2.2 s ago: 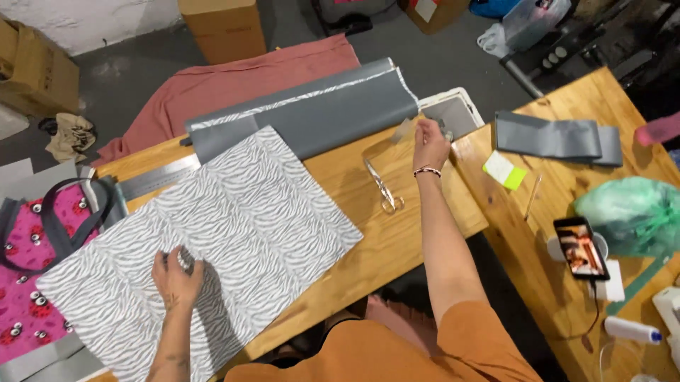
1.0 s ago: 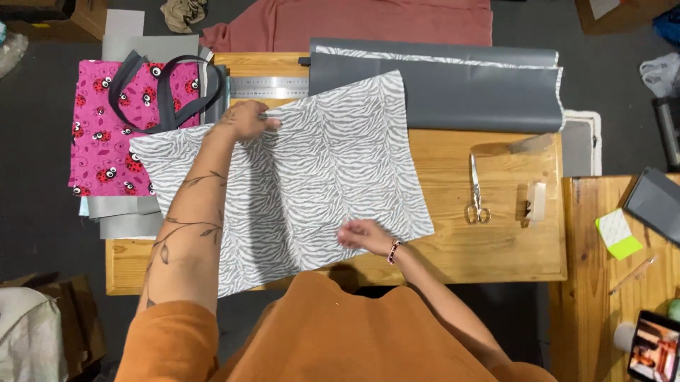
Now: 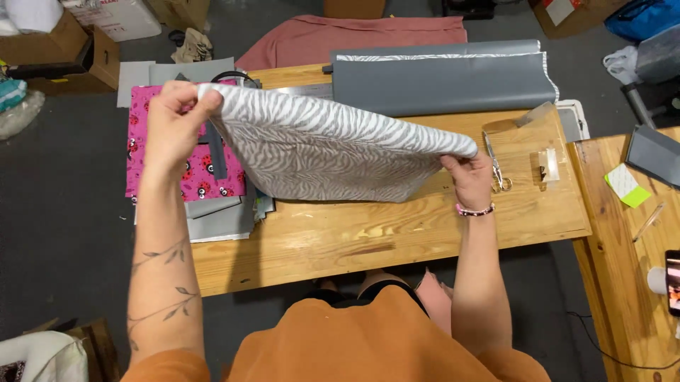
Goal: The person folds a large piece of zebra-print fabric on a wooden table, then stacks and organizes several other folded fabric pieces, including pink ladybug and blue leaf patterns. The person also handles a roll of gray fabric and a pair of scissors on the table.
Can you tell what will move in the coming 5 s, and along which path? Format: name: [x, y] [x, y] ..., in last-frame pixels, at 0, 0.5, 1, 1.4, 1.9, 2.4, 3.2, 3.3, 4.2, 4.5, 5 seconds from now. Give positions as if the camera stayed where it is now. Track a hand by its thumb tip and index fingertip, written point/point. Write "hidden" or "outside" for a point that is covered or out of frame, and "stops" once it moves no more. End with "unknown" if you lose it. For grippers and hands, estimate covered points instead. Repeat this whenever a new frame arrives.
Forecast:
zebra-print fabric: [335, 143] [358, 190] [379, 210] [391, 207] [392, 204] [399, 207] stops
dark gray fabric strap: [216, 133] [216, 133] [216, 133] [216, 133] [216, 133] [208, 112] [314, 105] stops
pink ladybug fabric: [186, 146] [186, 146] [186, 146] [186, 146] [186, 146] [186, 146] [186, 146] [186, 146] [181, 141] [183, 146] [252, 195]
left hand: [222, 90]/[220, 92] [275, 156]/[252, 120] [313, 209]/[297, 202] [320, 218]/[317, 218] [320, 209]/[307, 200] [229, 152]/[205, 137] [356, 156]/[358, 156] [314, 189]/[316, 179] [144, 182]/[131, 180] [152, 181]/[140, 173] [216, 247]/[210, 232]
right hand: [440, 159]/[450, 146] [448, 148]/[468, 128] [433, 158]/[447, 147] [442, 152]/[457, 146] [449, 160]/[463, 145] [373, 182]/[368, 181] [364, 200]/[358, 199] [354, 200]/[347, 199] [251, 217]/[250, 209] [257, 205]/[259, 200] [284, 198]/[289, 186]

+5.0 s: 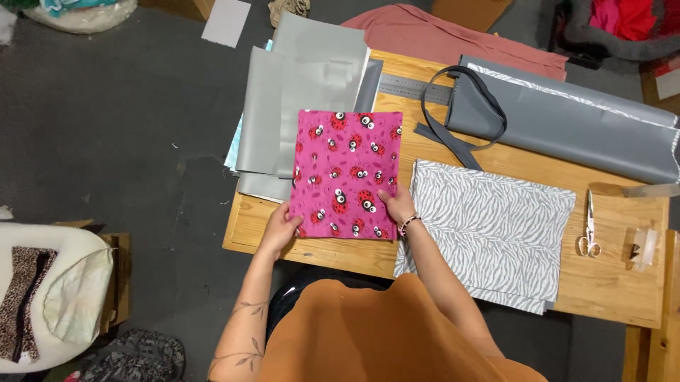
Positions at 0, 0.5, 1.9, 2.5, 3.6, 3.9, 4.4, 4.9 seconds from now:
pink ladybug fabric: [346, 175] [443, 166] [417, 160] [315, 163] [323, 181] [358, 171] [456, 173] [468, 175]
small light gray lining pieces: [292, 111] [292, 111] [313, 148] hidden hidden hidden [399, 203] [404, 199]
long folded light gray fabric stack: [319, 48] [319, 48] [319, 48] [319, 48] [319, 48] [319, 48] [304, 115] [314, 113]
dark gray and blue ladybug fabric stack: [370, 87] [370, 87] [370, 87] [370, 87] [370, 87] [370, 87] [370, 87] [371, 113]
turquoise leaf-print fabric: [234, 146] [234, 146] [234, 146] [234, 146] [234, 146] [234, 146] [234, 146] [256, 113]
left hand: [304, 215]/[299, 198] [259, 173]/[242, 161] [299, 202]/[295, 200] [316, 235]/[306, 212] [323, 235]/[319, 230] [324, 228]/[319, 222] [260, 167]/[237, 173] [283, 178]/[277, 180]
right hand: [376, 188]/[383, 178] [450, 199]/[456, 189] [430, 194]/[435, 186] [353, 181]/[363, 165] [358, 200]/[363, 189] [380, 200]/[388, 182] [457, 211]/[465, 200] [466, 212]/[474, 202]

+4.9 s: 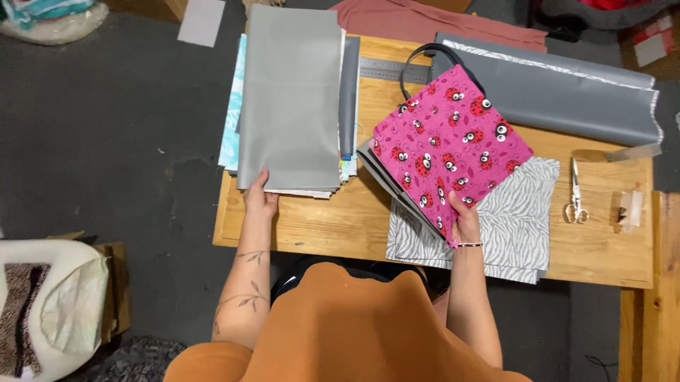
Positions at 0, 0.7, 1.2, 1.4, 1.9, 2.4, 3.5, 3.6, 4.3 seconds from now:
zebra-print fabric: [473, 216] [473, 216] [473, 216] [473, 216] [471, 213] [462, 199] [299, 62] [304, 69] [304, 69]
pink ladybug fabric: [448, 152] [483, 186] [484, 200] [541, 211] [593, 238] [584, 229] [512, 209] [508, 206] [502, 204]
long folded light gray fabric stack: [290, 101] [297, 169] [294, 173] [285, 178] stops
dark gray and blue ladybug fabric stack: [348, 98] [361, 167] [362, 169] [353, 178] [363, 173] [363, 173] [363, 173] [363, 173] [351, 184]
turquoise leaf-print fabric: [233, 106] [236, 182] [240, 184] [232, 187] [238, 191] stops
left hand: [266, 170]/[261, 172] [273, 243]/[268, 245] [289, 250]/[276, 255] [277, 258]/[255, 269] [413, 215]/[389, 210] [408, 202]/[402, 175] [231, 65]/[225, 40] [227, 60]/[211, 30] [269, 237]/[235, 225]
right hand: [447, 186]/[455, 176] [471, 220]/[467, 216] [476, 234]/[485, 229] [540, 246]/[558, 232] [626, 273]/[628, 250] [616, 261]/[613, 240] [545, 225]/[548, 219] [541, 222]/[551, 216] [346, 199]/[356, 184]

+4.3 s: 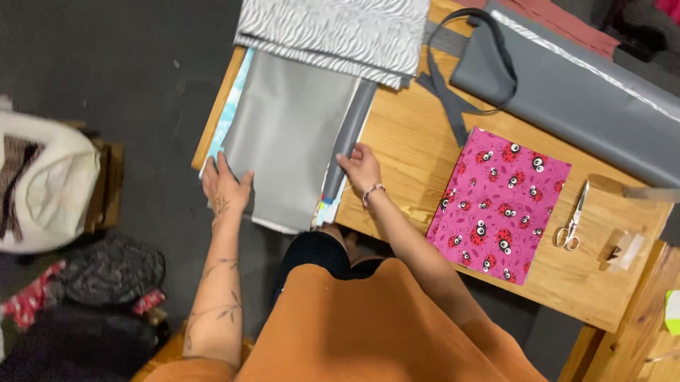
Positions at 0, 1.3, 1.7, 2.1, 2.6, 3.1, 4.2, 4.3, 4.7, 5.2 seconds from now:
pink ladybug fabric: [499, 206] [499, 206] [499, 206] [499, 206] [499, 206] [499, 206] [520, 217] [510, 215] [498, 209] [498, 209]
long folded light gray fabric stack: [289, 138] [266, 126] [265, 144] [246, 142] stops
dark gray and blue ladybug fabric stack: [346, 143] [401, 173] [408, 166] [330, 157] [328, 161] [329, 156] [329, 156] [329, 156] [333, 156] [336, 161]
left hand: [251, 173]/[220, 151] [215, 138]/[220, 135] [229, 162]/[219, 143] [248, 167]/[245, 150] [275, 178]/[269, 163] [269, 173]/[268, 163] [272, 172]/[270, 164] [273, 172]/[271, 164] [271, 176]/[273, 167] [269, 178]/[272, 168]
right hand: [338, 158]/[355, 147] [426, 205]/[447, 187] [426, 215]/[442, 203] [363, 183]/[383, 171] [308, 209]/[346, 180] [325, 202]/[360, 178] [479, 233]/[493, 230] [458, 216]/[481, 220] [338, 225]/[345, 205] [390, 214]/[388, 210]

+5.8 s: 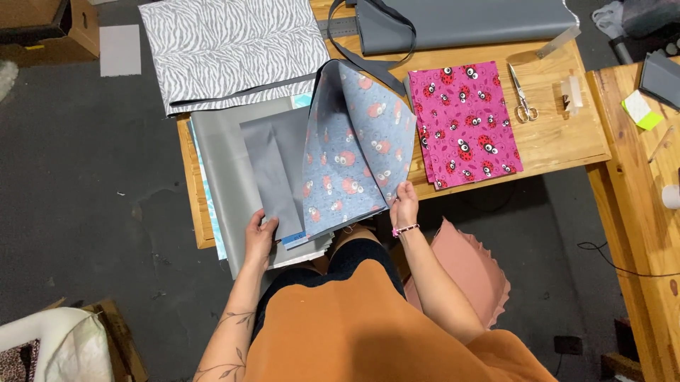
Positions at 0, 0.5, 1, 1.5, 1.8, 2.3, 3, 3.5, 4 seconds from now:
dark gray and blue ladybug fabric stack: [324, 164] [329, 162] [319, 172] [312, 172] [312, 164] [325, 157] [236, 11] [232, 61] [232, 61]
left hand: [274, 219]/[270, 210] [285, 225]/[271, 209] [292, 230]/[257, 198] [294, 231]/[274, 205] [284, 215]/[290, 200] [304, 184]/[296, 175] [248, 62]/[253, 70] [249, 163]/[242, 152] [229, 224]/[209, 222]
right hand: [402, 182]/[400, 184] [408, 182]/[407, 181] [397, 184]/[383, 178] [362, 193]/[372, 181] [359, 192]/[365, 173] [384, 154]/[396, 134] [406, 183]/[402, 179] [362, 193]/[360, 188] [320, 197]/[321, 188]

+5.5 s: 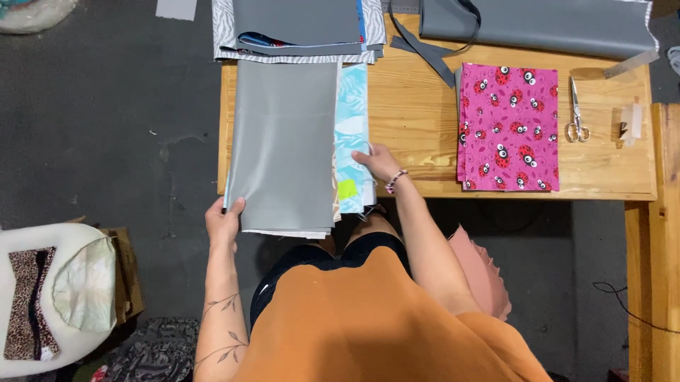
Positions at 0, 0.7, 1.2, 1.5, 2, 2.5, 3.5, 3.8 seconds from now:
long folded light gray fabric stack: [285, 149] [285, 146] [282, 147] [282, 147] [282, 147] [281, 149] [283, 70] [290, 98]
turquoise leaf-print fabric: [351, 140] [402, 116] [401, 71] [377, 111] [379, 134] stops
left hand: [242, 199]/[234, 195] [248, 202]/[230, 191] [301, 160]/[300, 148] [310, 154]/[312, 143] [269, 169]/[262, 157] [263, 167]/[247, 161] [225, 112]/[218, 92] [261, 133]/[243, 127]
right hand: [352, 156]/[355, 157] [457, 130]/[452, 115] [483, 112]/[488, 94] [427, 139]/[435, 124] [426, 155]/[442, 146] [456, 151]/[488, 135] [464, 163]/[485, 137] [468, 161]/[484, 138]

